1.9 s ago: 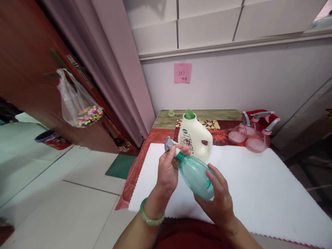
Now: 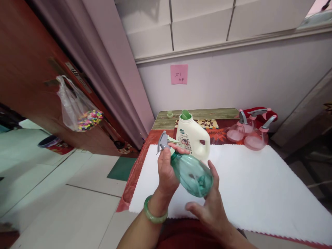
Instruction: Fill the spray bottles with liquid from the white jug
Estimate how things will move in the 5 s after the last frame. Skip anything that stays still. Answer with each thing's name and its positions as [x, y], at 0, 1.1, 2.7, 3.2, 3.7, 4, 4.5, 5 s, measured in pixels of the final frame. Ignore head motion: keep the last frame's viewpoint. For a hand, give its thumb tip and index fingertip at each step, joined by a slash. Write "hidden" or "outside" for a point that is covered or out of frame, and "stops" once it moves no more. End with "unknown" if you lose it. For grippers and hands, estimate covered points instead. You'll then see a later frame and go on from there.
green spray bottle: [190, 174] [192, 178] [158, 127] [161, 127] [163, 126] stops
translucent pink bottle: [255, 140] [255, 140] [255, 140] [255, 140] [255, 139] [263, 141] [211, 155] [203, 153]
pink and grey spray head: [268, 122] [268, 122] [268, 122] [268, 122] [267, 123] [290, 120] [209, 109] [186, 119]
left hand: [168, 149]/[176, 150] [176, 151]/[184, 154] [168, 125]/[172, 125] unknown
right hand: [194, 192]/[210, 162] [189, 194]/[200, 165] unknown

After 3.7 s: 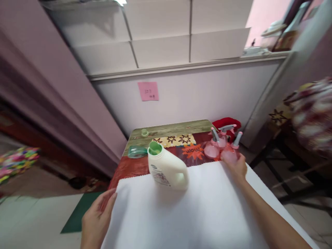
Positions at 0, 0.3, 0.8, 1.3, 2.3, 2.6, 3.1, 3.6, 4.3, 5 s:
translucent pink bottle: [230, 155] [237, 162] [187, 223] [178, 212] [176, 199] [179, 198] [182, 196] [195, 176] [184, 155] [180, 152]
pink and grey spray head: [237, 140] [255, 142] [174, 164] [144, 184] [145, 164] [144, 165] [118, 163] outside [11, 209] [26, 207]
left hand: [115, 194]/[115, 193] [100, 202]/[102, 196] [162, 212]/[184, 180] [159, 190]/[166, 186] [151, 175]/[161, 166] [160, 173]/[156, 166] [135, 167]/[134, 158] outside [32, 205]/[33, 193] [47, 203]/[47, 190]
right hand: [222, 157]/[236, 153] [228, 167]/[243, 155] outside/[167, 209] [197, 197]/[162, 200] [182, 228]/[179, 181] [173, 229]/[187, 180] [171, 224]/[192, 179] [185, 195]/[201, 164] [176, 171]/[184, 143] [174, 168]/[178, 141]

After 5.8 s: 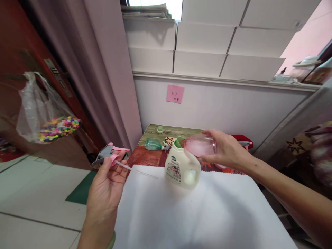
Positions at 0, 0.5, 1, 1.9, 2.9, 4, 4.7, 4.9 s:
translucent pink bottle: [200, 146] [197, 139] [189, 132] [186, 128] [199, 136] [201, 190] [199, 187] [199, 186]
pink and grey spray head: [106, 154] [106, 154] [105, 154] [109, 153] [113, 148] [153, 146] [160, 149] [165, 153]
left hand: [111, 157]/[113, 147] [112, 157]/[113, 148] [111, 157]/[111, 148] [112, 157]/[116, 148] [116, 152]/[119, 143] [157, 150]/[156, 144] [165, 153]/[167, 149] [174, 157]/[168, 148]
right hand: [201, 156]/[202, 135] [195, 148]/[198, 126] [187, 143]/[188, 123] [180, 135]/[183, 116] [200, 145]/[199, 123] [197, 206]/[214, 176] [190, 199]/[214, 177] [190, 196]/[215, 177]

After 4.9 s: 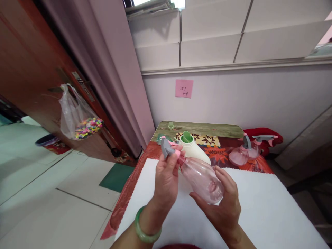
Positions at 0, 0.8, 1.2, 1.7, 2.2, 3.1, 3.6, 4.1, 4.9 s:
translucent pink bottle: [203, 181] [204, 186] [202, 188] [196, 194] [191, 191] [190, 196] [191, 191] [187, 186] [186, 192]
pink and grey spray head: [168, 147] [171, 152] [173, 152] [173, 152] [170, 149] [170, 151] [166, 153] [164, 153] [169, 152]
left hand: [176, 151]/[172, 142] [178, 157]/[182, 155] [179, 161]/[184, 156] [174, 165]/[182, 161] [171, 162]/[179, 158] [170, 163]/[179, 159] [169, 164]/[178, 158] stops
right hand: [194, 189]/[219, 172] [192, 190]/[214, 183] [194, 200]/[212, 173] [217, 185]/[189, 180] unknown

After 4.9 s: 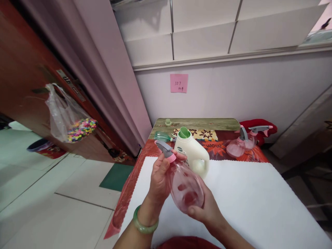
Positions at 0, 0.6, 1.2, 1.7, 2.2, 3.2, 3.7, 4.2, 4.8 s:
translucent pink bottle: [185, 187] [185, 188] [177, 182] [149, 148] [158, 149] [161, 144] stops
pink and grey spray head: [165, 149] [165, 149] [160, 151] [162, 147] [170, 148] [172, 142] stops
translucent pink bottle: [236, 148] [236, 148] [236, 148] [236, 148] [236, 148] [238, 147] [239, 147] [211, 211] [198, 200]
pink and grey spray head: [243, 133] [243, 133] [243, 133] [243, 133] [243, 133] [249, 132] [252, 132] [232, 140] [181, 160]
left hand: [168, 158]/[174, 154] [168, 159]/[175, 154] [175, 187]/[173, 165] [144, 158]/[148, 146] [155, 153]/[162, 143] [155, 148]/[147, 140] [139, 165]/[136, 161] unknown
right hand: [186, 210]/[184, 172] [188, 210]/[181, 176] [172, 204]/[182, 169] [192, 188]/[196, 170] [195, 187]/[200, 174] unknown

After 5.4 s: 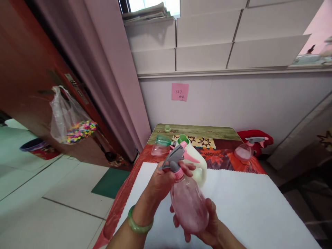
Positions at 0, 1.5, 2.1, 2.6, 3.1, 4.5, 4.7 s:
translucent pink bottle: [189, 203] [198, 180] [209, 152] [203, 146] [201, 143] [188, 127] [188, 127]
pink and grey spray head: [175, 159] [152, 137] [105, 156] [99, 160] [101, 160] [101, 163] hidden
left hand: [178, 174]/[185, 173] [157, 139]/[156, 136] [106, 157]/[111, 151] [105, 162]/[108, 156] [107, 163]/[109, 156] [107, 163]/[108, 159] unknown
right hand: [206, 200]/[175, 195] [189, 193]/[209, 171] [206, 163]/[218, 143] [203, 155]/[212, 137] [203, 151]/[207, 133] [188, 136]/[185, 114] [186, 134]/[186, 112]

